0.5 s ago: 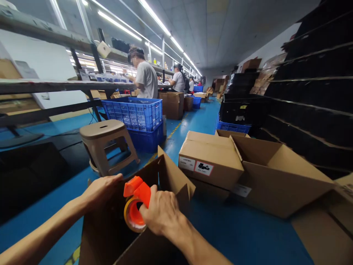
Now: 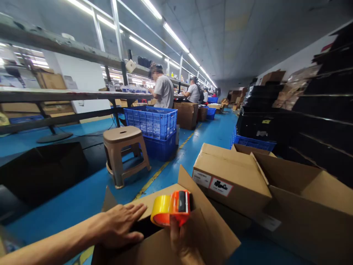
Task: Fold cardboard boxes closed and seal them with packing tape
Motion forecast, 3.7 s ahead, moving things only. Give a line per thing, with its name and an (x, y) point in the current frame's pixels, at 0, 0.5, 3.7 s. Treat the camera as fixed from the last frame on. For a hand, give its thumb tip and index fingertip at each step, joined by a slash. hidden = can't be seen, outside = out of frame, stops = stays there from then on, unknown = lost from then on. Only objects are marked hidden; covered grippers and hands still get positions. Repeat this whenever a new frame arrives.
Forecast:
orange tape dispenser: (173, 208) (159, 211) (166, 209)
brown cardboard box: (163, 228) (176, 228) (170, 251)

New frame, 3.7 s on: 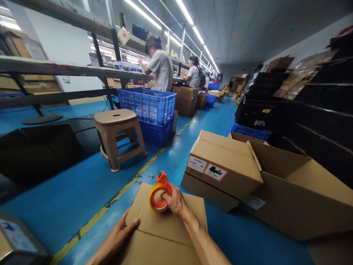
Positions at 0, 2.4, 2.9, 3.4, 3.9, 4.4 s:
orange tape dispenser: (161, 192) hidden hidden (161, 235) (160, 233) (216, 245)
brown cardboard box: (164, 232) (116, 231) (116, 231) (140, 228) (148, 222) (164, 223)
left hand: (140, 213)/(139, 201) (140, 217)/(140, 229) (114, 216)/(111, 225) (125, 225)/(127, 227) (134, 259)/(140, 218) (135, 255)/(141, 217)

